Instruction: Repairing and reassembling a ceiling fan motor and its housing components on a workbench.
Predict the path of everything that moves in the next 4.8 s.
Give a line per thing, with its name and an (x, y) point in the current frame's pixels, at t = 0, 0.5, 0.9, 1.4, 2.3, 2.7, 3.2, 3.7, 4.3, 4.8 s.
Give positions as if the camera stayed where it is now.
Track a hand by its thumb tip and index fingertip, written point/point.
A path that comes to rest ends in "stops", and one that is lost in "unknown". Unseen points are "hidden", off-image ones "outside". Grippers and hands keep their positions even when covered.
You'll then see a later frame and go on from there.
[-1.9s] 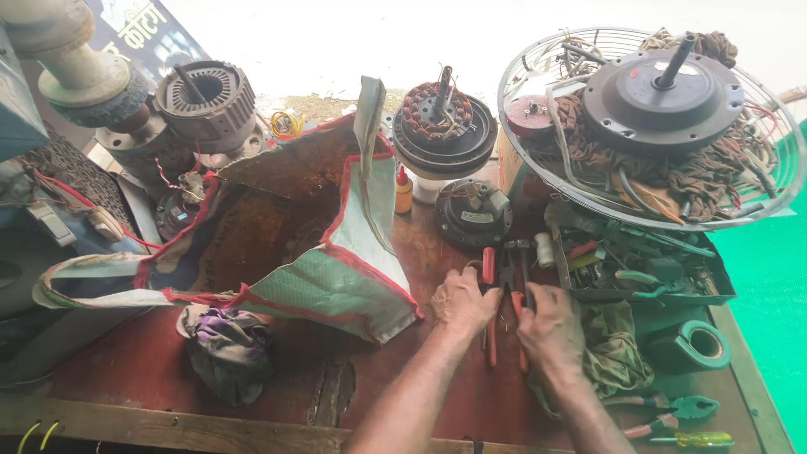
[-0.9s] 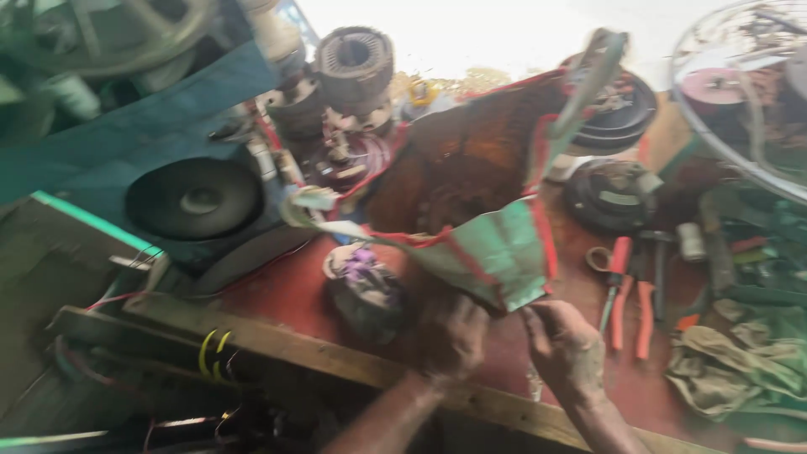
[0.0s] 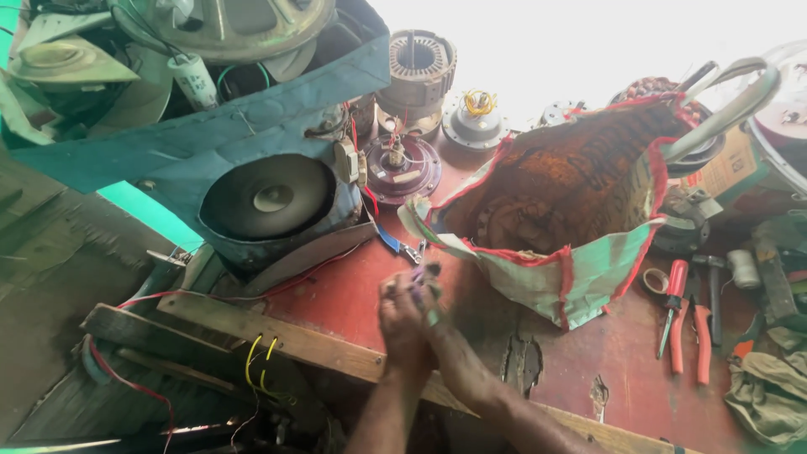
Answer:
white woven bag with red trim: (567, 214) (567, 214) (567, 214) (567, 214) (567, 214) (568, 196) (527, 218) (497, 230) (501, 238) (562, 251)
purple and grey rag: (422, 288) (341, 292) (376, 290) stops
blue-handled wire stripper: (401, 247) (401, 247) (433, 304) (500, 341) (705, 316) (706, 312) (707, 307) (707, 307) (707, 307) hidden
cream ceiling fan motor: (522, 227) (522, 227) (522, 227) (522, 227) hidden hidden hidden hidden hidden (506, 255)
left hand: (422, 288)/(417, 274) (393, 280)/(391, 251) (423, 299)/(426, 283) (469, 387)/(473, 371) (710, 364)/(703, 343) (620, 270)/(608, 219) (538, 241)/(523, 233) (563, 243)/(552, 235) (503, 227)/(498, 216) (524, 203)/(515, 186)
right hand: (433, 315)/(417, 287) (426, 275)/(411, 243) (445, 309)/(444, 300) (530, 391)/(491, 361) (737, 326)/(750, 305) (633, 275)/(631, 232) (618, 338)/(608, 328) (671, 311)/(674, 288) (580, 256)/(568, 259) (673, 275)/(664, 274)

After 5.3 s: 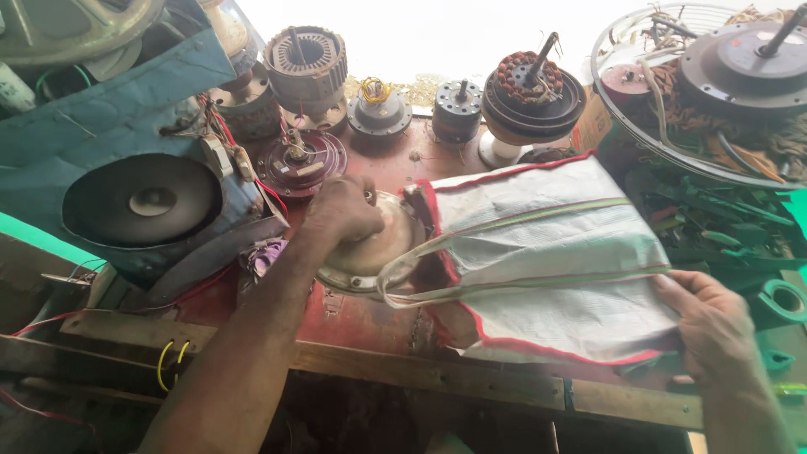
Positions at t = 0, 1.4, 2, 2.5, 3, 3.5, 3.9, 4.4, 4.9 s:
white woven bag with red trim: (549, 262) (579, 198) (533, 225) (559, 240) (579, 278) (610, 294) (806, 404) outside outside
cream ceiling fan motor: (366, 242) (402, 253) (402, 253) (402, 253) (402, 253) (402, 253) (402, 253) (402, 253) hidden
left hand: (380, 219)/(370, 204) (474, 201)/(473, 180) (470, 217)/(474, 186) (448, 225)/(442, 207) (463, 218)/(459, 175) (476, 207)/(496, 181) (670, 263)/(711, 225) outside outside
right hand: (663, 280)/(657, 276) (715, 152)/(791, 112) (593, 276)/(582, 276) (630, 300)/(643, 281) (710, 318)/(694, 289) (765, 410)/(766, 384) outside outside outside

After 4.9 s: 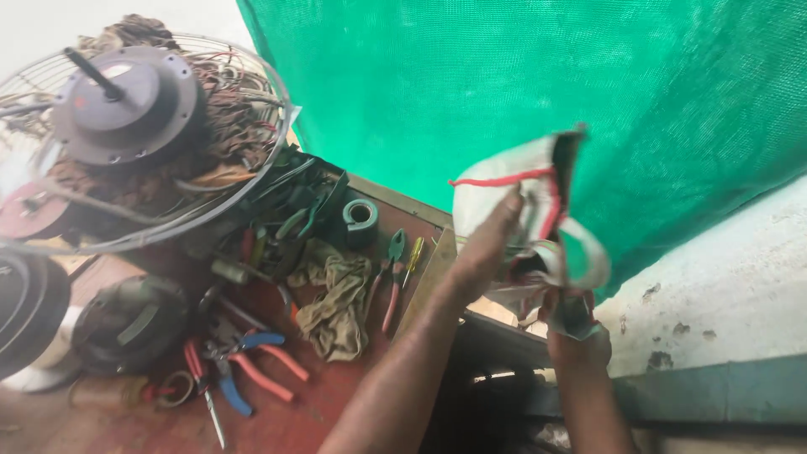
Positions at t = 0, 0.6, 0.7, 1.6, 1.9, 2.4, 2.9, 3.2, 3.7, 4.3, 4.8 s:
white woven bag with red trim: (523, 221) (516, 258) (516, 258) hidden hidden hidden hidden hidden hidden hidden hidden
left hand: (510, 197)/(517, 187) (508, 259)/(486, 233) (490, 269)/(474, 245) outside outside outside outside outside outside outside outside
right hand: (581, 268)/(565, 251) (591, 306)/(565, 301) (559, 287)/(542, 280) outside outside outside outside outside outside outside outside

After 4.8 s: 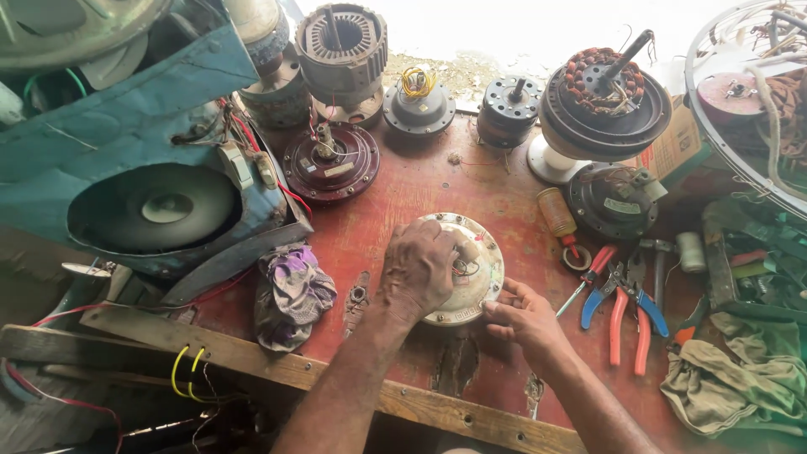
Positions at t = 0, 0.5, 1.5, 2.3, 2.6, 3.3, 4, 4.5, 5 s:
small oil bottle with red nozzle: (557, 216) (557, 216) (557, 216) (557, 216) (557, 216) (557, 216) (555, 218) (534, 181) (534, 174)
left hand: (456, 256)/(464, 252) (467, 255)/(451, 246) (454, 267)/(452, 259) (480, 265)/(467, 243) (464, 260)/(460, 237) (467, 253)/(458, 226) (465, 260)/(449, 228) (467, 261)/(452, 224) (473, 264)/(441, 221)
right hand: (489, 303)/(492, 281) (490, 306)/(494, 282) (492, 292)/(491, 273) (529, 261)/(526, 253) (527, 278)/(523, 270) (563, 271)/(570, 261) (569, 254)/(577, 252) (553, 165)/(558, 156) (494, 260)/(485, 264)

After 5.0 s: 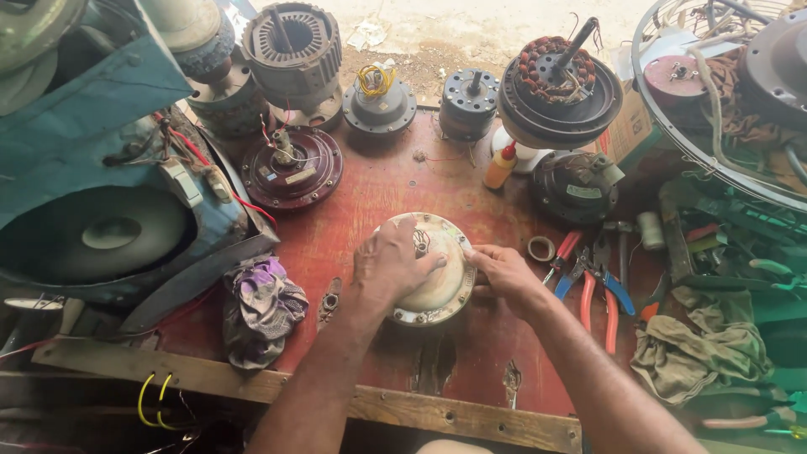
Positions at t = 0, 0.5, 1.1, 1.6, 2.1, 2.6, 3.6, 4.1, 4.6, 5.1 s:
cream ceiling fan motor: (421, 269) (420, 278) (422, 271) (425, 269) (434, 262) (456, 263) (456, 263) (447, 263) (446, 265) (474, 284)
yellow-handled screwdriver: outside outside outside outside outside outside (685, 329) (501, 275) (498, 249) (531, 241)
left hand: (447, 258)/(413, 217) (427, 247)/(412, 230) (439, 256)/(420, 218) (437, 244)/(410, 217) (454, 236)/(433, 210) (670, 316)/(684, 264) (551, 268)/(549, 250) (450, 244)/(442, 224) (445, 235)/(432, 228) (452, 220)/(458, 235)
right hand: (469, 252)/(461, 256) (446, 362)/(452, 380) (466, 301)/(473, 276) (563, 282)/(559, 274) (655, 313)/(650, 301) (737, 381)/(738, 357) (685, 346)/(681, 329) (500, 283)/(497, 273) (509, 257)/(496, 253) (532, 251)/(527, 227)

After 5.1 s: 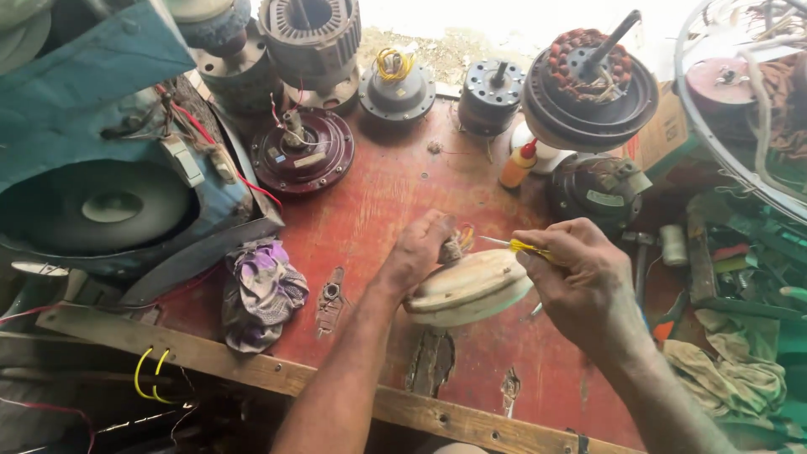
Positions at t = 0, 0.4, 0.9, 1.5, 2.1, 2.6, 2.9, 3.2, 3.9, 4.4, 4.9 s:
yellow-handled screwdriver: (523, 247) (514, 233) (493, 227) (485, 225) hidden hidden hidden (489, 234) (497, 238) (500, 249) (489, 245)
left hand: (450, 218)/(455, 233) (454, 216)/(456, 231) (463, 217)/(462, 235) (463, 215)/(465, 232) (463, 220)/(474, 232) (464, 226)/(471, 238) (463, 226)/(472, 234) (467, 224)/(471, 239) stops
right hand: (523, 258)/(521, 232) (502, 238)/(520, 218) (486, 237)/(492, 216) (471, 227)/(478, 209) (480, 239)/(480, 236) (495, 253)/(483, 238) (495, 251)/(480, 232) (487, 241)/(487, 224) (490, 246)/(494, 230) (491, 257)/(497, 239) (484, 251)/(497, 240)

